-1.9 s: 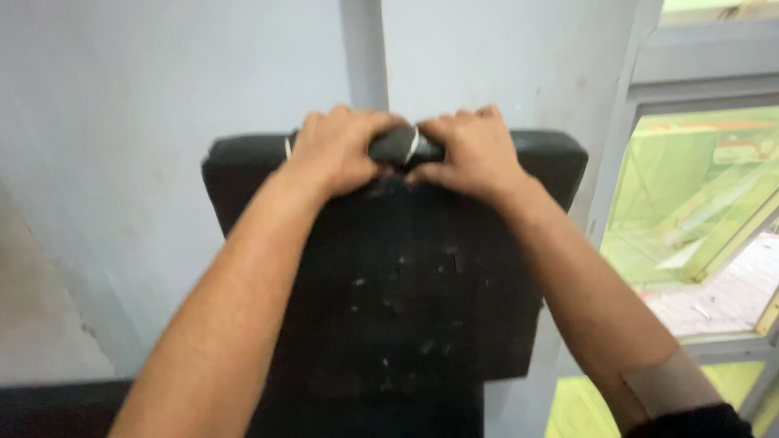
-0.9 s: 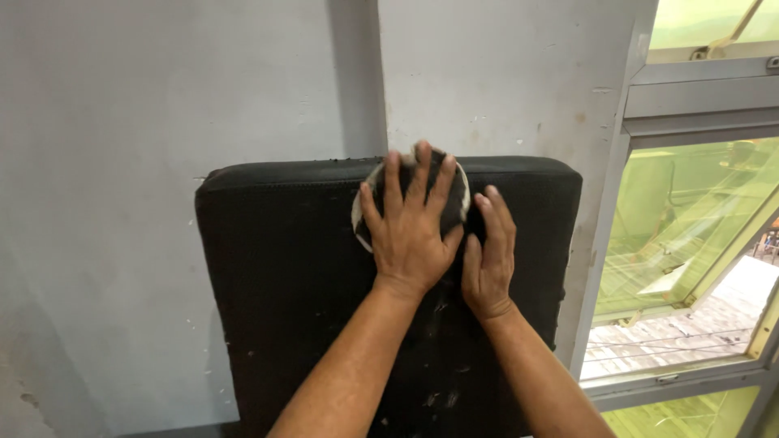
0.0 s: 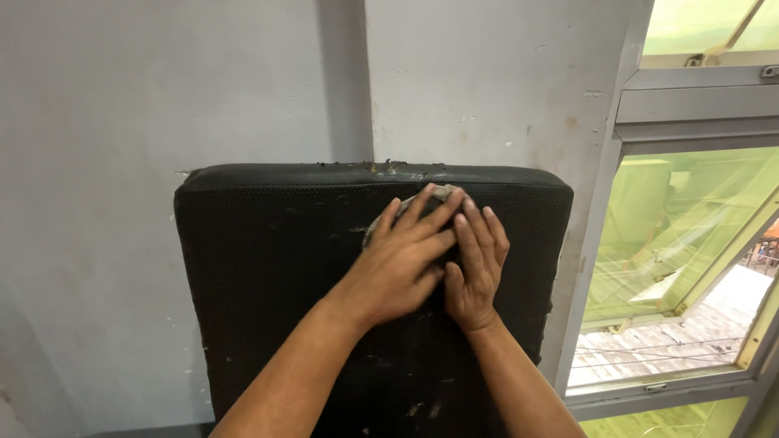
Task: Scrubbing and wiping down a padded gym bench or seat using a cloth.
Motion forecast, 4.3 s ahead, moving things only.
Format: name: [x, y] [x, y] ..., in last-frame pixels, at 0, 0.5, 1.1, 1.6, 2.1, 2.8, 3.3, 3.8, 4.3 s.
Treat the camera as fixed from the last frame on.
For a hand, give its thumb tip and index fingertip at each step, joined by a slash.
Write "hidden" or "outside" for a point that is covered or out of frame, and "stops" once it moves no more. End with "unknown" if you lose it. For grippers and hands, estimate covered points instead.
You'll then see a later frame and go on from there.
round black and beige cloth: [416, 221] [442, 229] [482, 216] [486, 225] [537, 191] [535, 232] [480, 179] [525, 185] [460, 212]
worn black padded seat cushion: [371, 310] [384, 307] [388, 308] [375, 302] [369, 292] [368, 301] [386, 311] [394, 313] [400, 305]
left hand: [432, 271]/[460, 230] [439, 238]/[453, 196] [411, 284]/[436, 185] [427, 306]/[433, 180] [429, 300]/[433, 180] [428, 299]/[429, 181] [425, 289]/[420, 184] [435, 296]/[393, 192] [436, 283]/[395, 192]
right hand: [447, 263]/[459, 217] [458, 244]/[453, 212] [447, 224]/[479, 181] [461, 230]/[496, 188] [513, 191]/[553, 151] [514, 229]/[566, 201] [458, 172]/[480, 141] [501, 178]/[520, 149] [421, 231]/[444, 180]

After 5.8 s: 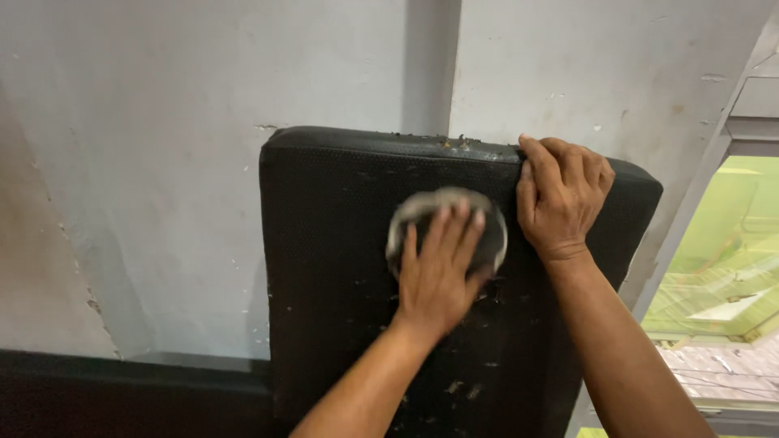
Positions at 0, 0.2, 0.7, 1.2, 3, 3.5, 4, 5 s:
round black and beige cloth: [447, 236] [444, 187] [404, 180] [380, 182] [404, 161] hidden hidden [447, 289]
worn black padded seat cushion: [438, 290] [444, 293] [456, 291] [457, 277] [451, 286] [423, 269] [446, 278] [461, 285]
left hand: [491, 268]/[477, 216] [496, 218]/[476, 160] [460, 195]/[427, 144] [428, 204]/[405, 156] [461, 197]/[433, 139] unknown
right hand: [524, 161]/[524, 138] [514, 173]/[524, 143] [503, 192]/[533, 150] [498, 192]/[528, 149] [502, 209]/[531, 170] [517, 211]/[538, 189] [514, 206]/[535, 174] [532, 198]/[546, 160]

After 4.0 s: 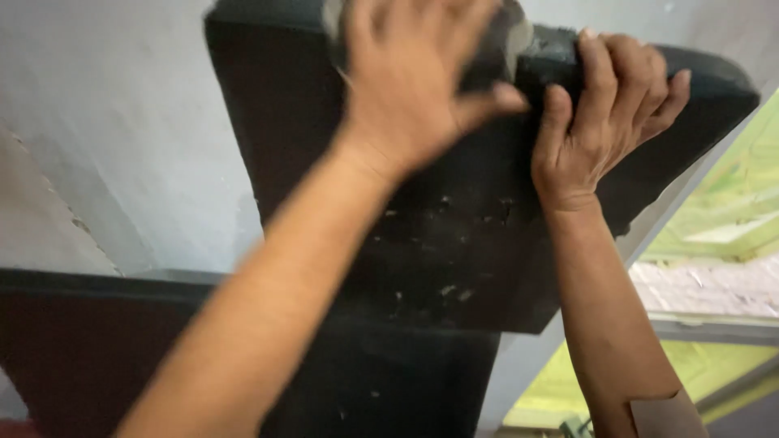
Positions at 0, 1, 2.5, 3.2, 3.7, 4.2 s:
round black and beige cloth: hidden [447, 204] [383, 236] [358, 270] [435, 263] [442, 270]
worn black padded seat cushion: [444, 189] [464, 197] [448, 196] [437, 199] [440, 197] [432, 199]
right hand: [545, 90]/[583, 40] [572, 81]/[602, 20] [494, 180]/[527, 130] [495, 186]/[525, 139] [496, 185]/[524, 141] [493, 188]/[520, 144]

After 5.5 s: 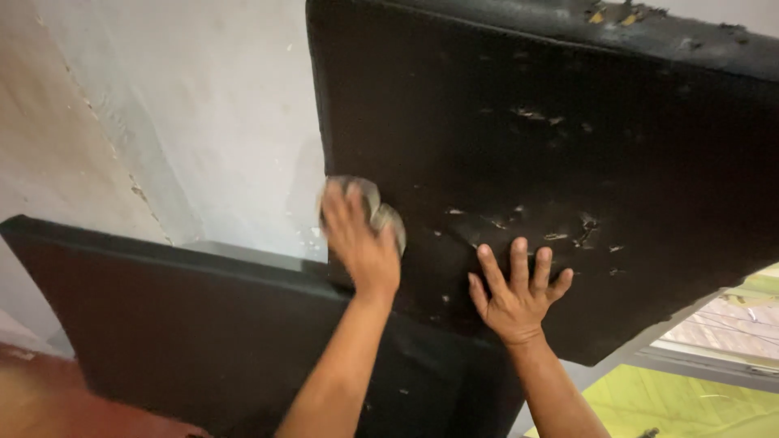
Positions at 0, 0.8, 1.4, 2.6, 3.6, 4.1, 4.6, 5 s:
round black and beige cloth: [363, 219] [471, 280] [534, 246] [631, 211] outside [691, 276] [643, 322] [644, 310]
worn black padded seat cushion: [517, 195] [530, 190] [545, 181] [601, 177] [583, 175] [587, 181] [560, 183] [567, 179]
left hand: [387, 226]/[351, 197] [500, 315]/[498, 271] [570, 247]/[589, 197] outside outside [738, 136]/outside [677, 270]/[739, 206] [685, 264]/[742, 216]
right hand: [473, 274]/[484, 247] [519, 301]/[521, 252] [556, 285]/[563, 236] [556, 223]/[627, 183] [731, 145]/outside [627, 266]/[724, 263] [593, 315]/[656, 303] [589, 307]/[663, 310]

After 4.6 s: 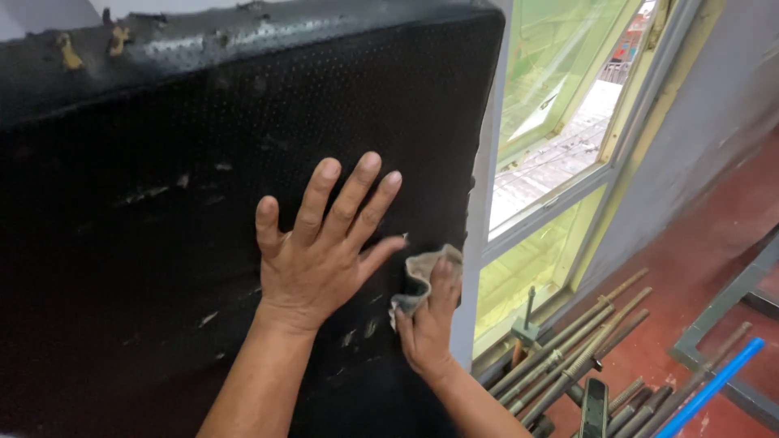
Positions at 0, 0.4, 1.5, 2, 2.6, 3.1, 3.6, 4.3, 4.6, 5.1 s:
round black and beige cloth: [427, 282] [425, 271] [421, 278] [444, 232] [468, 257] [444, 195] outside outside [73, 97] [74, 108]
worn black padded seat cushion: [237, 237] [246, 228] [239, 234] [251, 234] [243, 235] [219, 245] [199, 253] [207, 261] [243, 247] [111, 321]
left hand: [401, 242]/[393, 172] [403, 233]/[400, 178] [393, 224]/[392, 178] [389, 222]/[393, 178] [391, 219]/[394, 172] [387, 223]/[386, 174] [385, 236]/[369, 189] [373, 263]/[367, 193] [356, 265]/[375, 233] [308, 366]/[303, 339]
right hand: [394, 301]/[424, 262] [389, 295]/[435, 262] [391, 309]/[412, 274] [416, 257]/[458, 221] [459, 265]/[469, 243] [409, 230]/[432, 179] [217, 103]/outside outside [93, 164]/outside [110, 171]/[2, 33]

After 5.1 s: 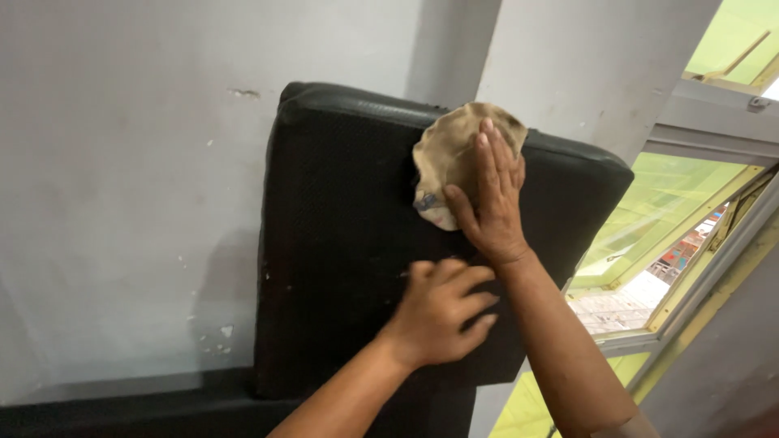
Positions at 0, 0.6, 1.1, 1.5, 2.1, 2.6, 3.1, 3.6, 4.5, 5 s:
round black and beige cloth: [467, 163] [477, 168] [478, 174] [477, 137] [327, 98] [387, 236] [420, 197] [391, 233] [332, 246] [397, 338]
worn black padded seat cushion: [420, 249] [445, 259] [459, 247] [470, 250] [473, 251] [469, 249] [453, 247] [452, 248] [439, 250] [443, 251]
left hand: [487, 317]/[490, 301] [492, 204]/[489, 149] [473, 192]/[499, 157] [501, 151]/[486, 105] [335, 77]/[312, 75] [403, 249]/[397, 212] [425, 221]/[425, 181] [417, 250]/[398, 209] [355, 256]/[337, 224] [393, 344]/[409, 315]
right hand: [448, 188]/[478, 138] [535, 158]/[547, 124] [550, 166]/[548, 127] [508, 158]/[524, 128] [495, 171]/[526, 132] [492, 175]/[524, 135] [478, 186]/[498, 148] [467, 196]/[497, 151] [477, 203]/[502, 163] [466, 226]/[486, 188]

